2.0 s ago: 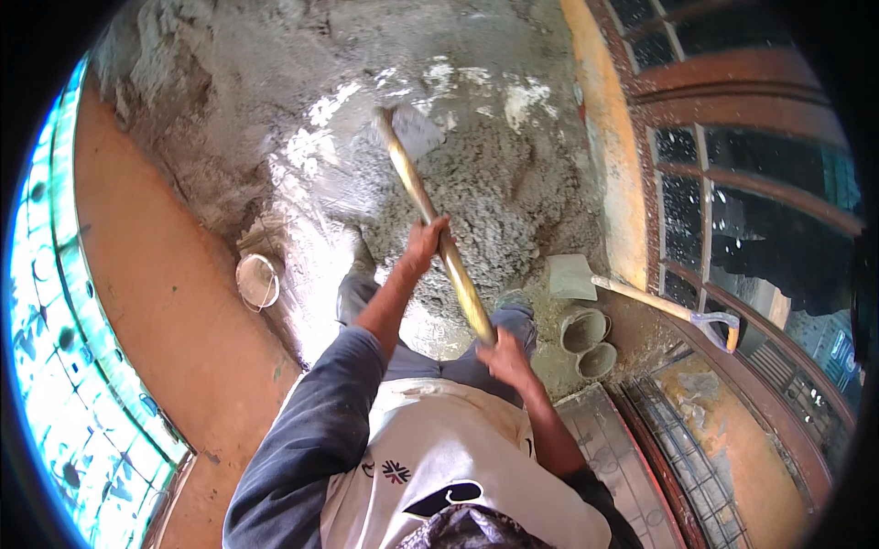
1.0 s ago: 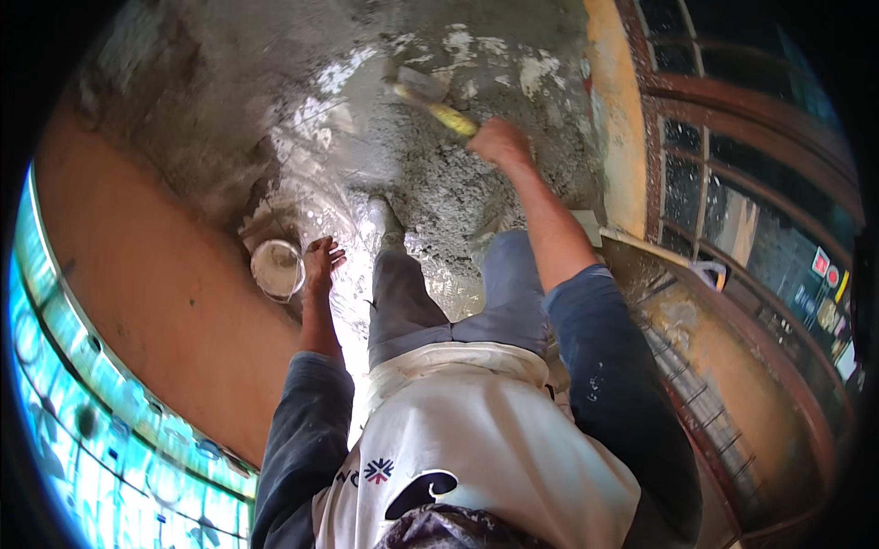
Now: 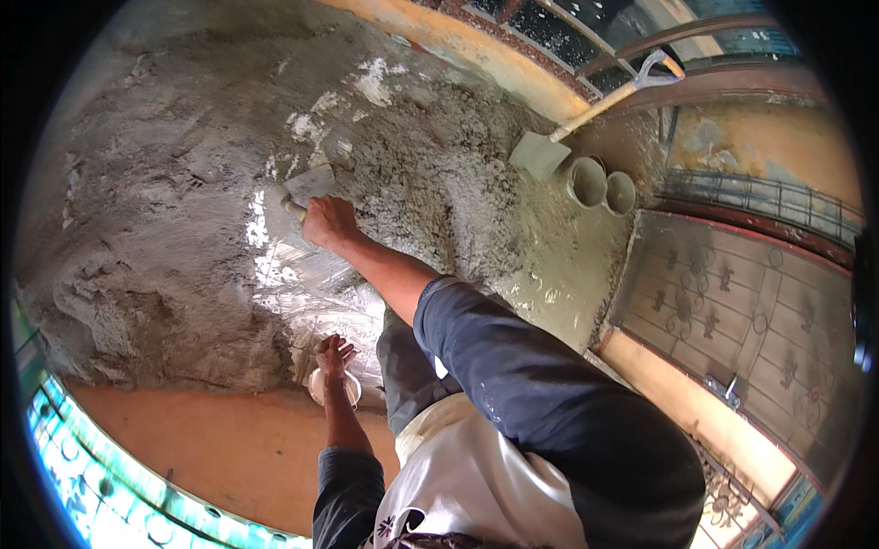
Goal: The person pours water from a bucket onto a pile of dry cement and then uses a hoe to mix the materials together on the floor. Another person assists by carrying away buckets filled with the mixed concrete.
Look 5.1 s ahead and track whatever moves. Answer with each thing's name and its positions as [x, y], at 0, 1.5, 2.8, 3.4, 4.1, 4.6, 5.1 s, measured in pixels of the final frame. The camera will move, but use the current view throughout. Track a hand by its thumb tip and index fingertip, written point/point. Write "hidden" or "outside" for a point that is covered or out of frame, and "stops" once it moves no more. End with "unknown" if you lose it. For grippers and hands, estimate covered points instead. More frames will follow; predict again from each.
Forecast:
wooden-handled hoe: [298, 207] [273, 202] stops
D-handle shovel: [591, 113] [591, 113] [591, 113] [582, 109] [584, 187] [519, 243] [528, 313]
left hand: [335, 335]/[336, 335] [351, 384]/[355, 385] [424, 357]/[420, 355] [497, 377]/[490, 377] [460, 317]/[455, 316] [551, 272]/[541, 266] [565, 337]/[561, 336]
right hand: [309, 218]/[315, 216] [607, 279]/[602, 278] [652, 106]/[655, 93] [646, 62]/[648, 44] [647, 246]/[647, 240] [577, 387]/[576, 376] [597, 431]/[596, 422]

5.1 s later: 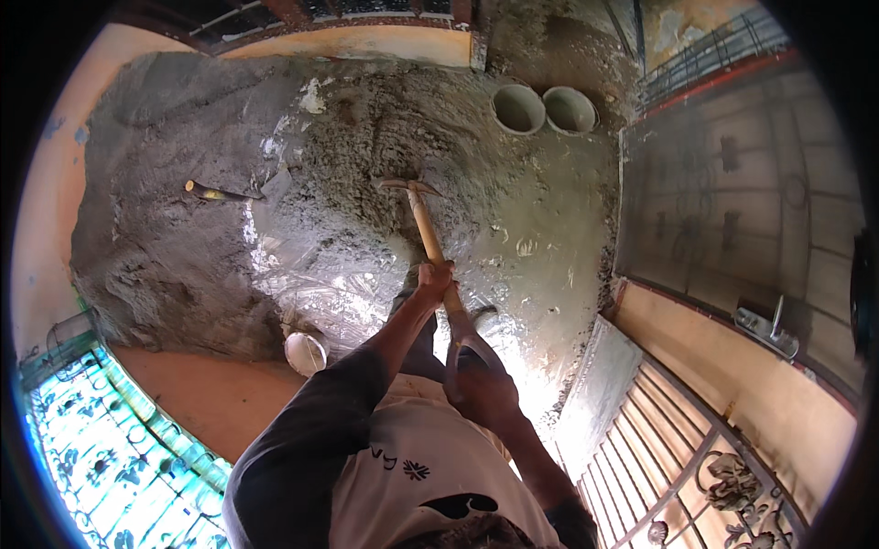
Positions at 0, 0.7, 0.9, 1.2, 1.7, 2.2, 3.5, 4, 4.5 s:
D-handle shovel: [433, 251] [526, 336] [522, 326] [467, 269] [452, 301] [524, 230] [456, 264] [448, 279] [450, 268]
left hand: [453, 265]/[450, 265] [543, 335]/[539, 338] [534, 319]/[533, 322] [475, 243]/[474, 244] [479, 290]/[475, 292] [546, 217]/[543, 220] [475, 246]/[475, 247] [472, 273]/[468, 274] [467, 254]/[465, 257]
right hand: [456, 382]/[462, 370] [596, 444]/[583, 450] [587, 417]/[592, 417] [545, 329]/[547, 322] [514, 411]/[519, 412] [554, 368]/[538, 377] [530, 336]/[538, 328] [536, 387]/[524, 391] [521, 354]/[526, 351]

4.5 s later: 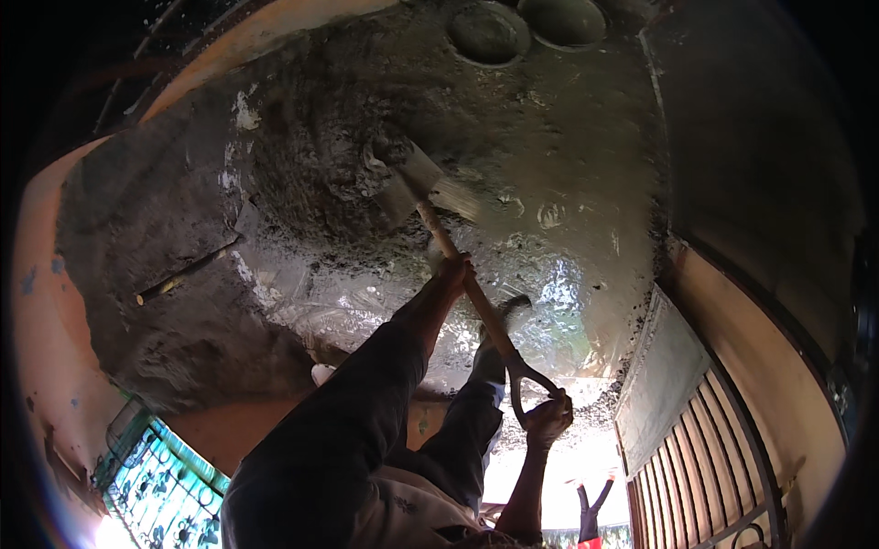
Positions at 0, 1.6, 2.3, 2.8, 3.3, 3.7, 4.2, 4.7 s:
D-handle shovel: [459, 266] [471, 302] [463, 307] [550, 219] [523, 226] [467, 315] [394, 274] [420, 300]
left hand: [471, 254]/[470, 258] [537, 340]/[546, 310] [472, 285]/[470, 288] [564, 179]/[559, 188] [535, 195]/[534, 203] [486, 305]/[486, 310] [395, 251]/[397, 251] [436, 295]/[434, 298]
right hand: [550, 399]/[557, 392] [524, 404]/[537, 393] [528, 437]/[534, 439] [546, 440]/[546, 431] [566, 463]/[560, 451] [563, 466]/[566, 468] [491, 330]/[486, 348] [569, 396]/[555, 408]

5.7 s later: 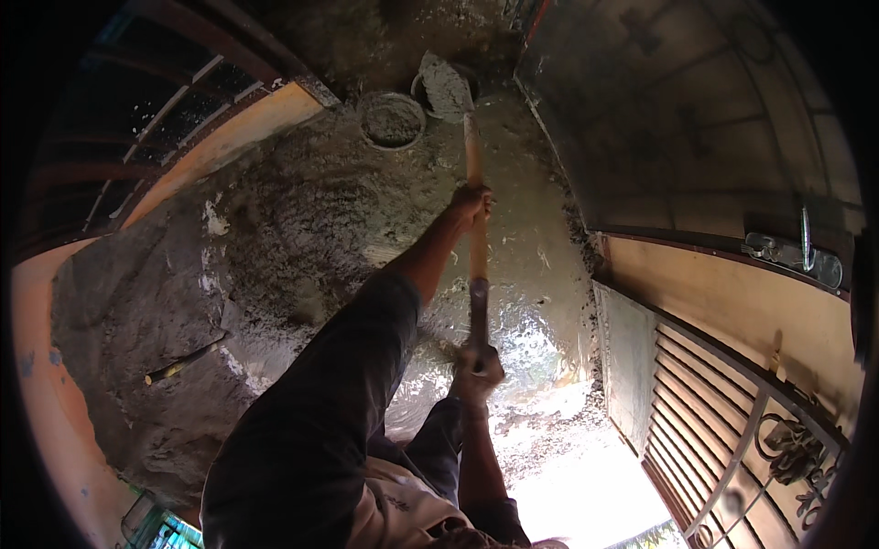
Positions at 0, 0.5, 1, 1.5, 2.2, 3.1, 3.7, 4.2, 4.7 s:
D-handle shovel: [477, 206] [442, 252] [359, 310] [381, 312] [419, 344] [455, 209] [430, 326] [505, 408] [475, 414]
left hand: [489, 188]/[486, 194] [453, 237]/[454, 242] [363, 298]/[360, 302] [379, 296]/[378, 300] [435, 337]/[430, 338] [469, 189]/[468, 196] [447, 311]/[444, 314] [501, 362]/[503, 365] [347, 381]/[352, 380]
right hand: [459, 350]/[471, 354] [514, 427]/[507, 430] [419, 369]/[434, 360] [471, 335]/[476, 346] [531, 441]/[529, 447] [414, 369]/[440, 366] [488, 466]/[498, 465] [508, 452]/[527, 446] [480, 416]/[512, 399]

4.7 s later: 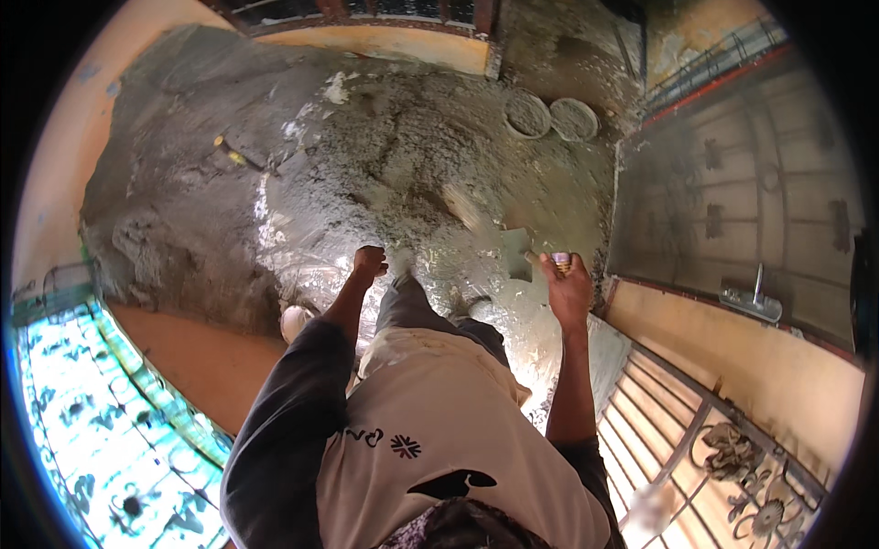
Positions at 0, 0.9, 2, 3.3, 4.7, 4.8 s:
D-handle shovel: [536, 261] [441, 287] [445, 276] [387, 239] [431, 179] [452, 182]
left hand: [382, 249]/[385, 251] [435, 259]/[434, 268] [441, 262]/[437, 263] [398, 244]/[396, 245] [442, 188]/[441, 191] [462, 186]/[458, 194]
right hand: [544, 257]/[561, 265] [502, 382]/[490, 386] [505, 342]/[499, 352] [410, 351]/[412, 348] [452, 159]/[446, 174] [459, 157]/[452, 168]

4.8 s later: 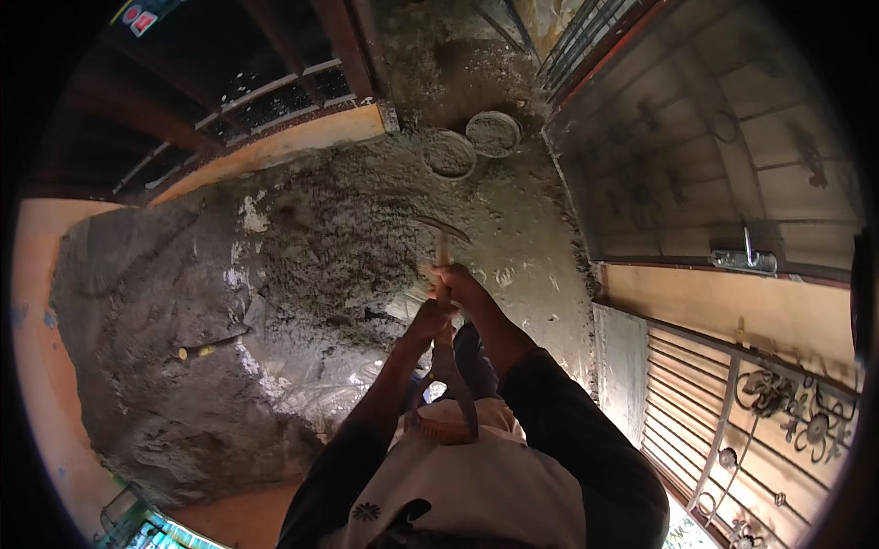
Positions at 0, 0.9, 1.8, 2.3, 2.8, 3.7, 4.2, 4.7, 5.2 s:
D-handle shovel: [442, 295] [497, 219] [380, 308] [445, 276] [403, 300] [276, 408] [266, 406] [253, 381] [249, 373]
left hand: [459, 306]/[456, 309] [436, 247]/[445, 258] [295, 377]/[306, 387] [387, 335]/[385, 335] [335, 343]/[346, 356] [245, 433]/[263, 443] [235, 421]/[238, 424] [208, 381]/[216, 392] [203, 373]/[210, 384]
right hand: [434, 261]/[432, 273] [497, 221]/[517, 214] [375, 319]/[389, 307] [452, 273]/[458, 274] [413, 303]/[419, 303] [468, 321]/[466, 310] [537, 396]/[534, 398] [507, 290]/[506, 288] [484, 230]/[483, 231]

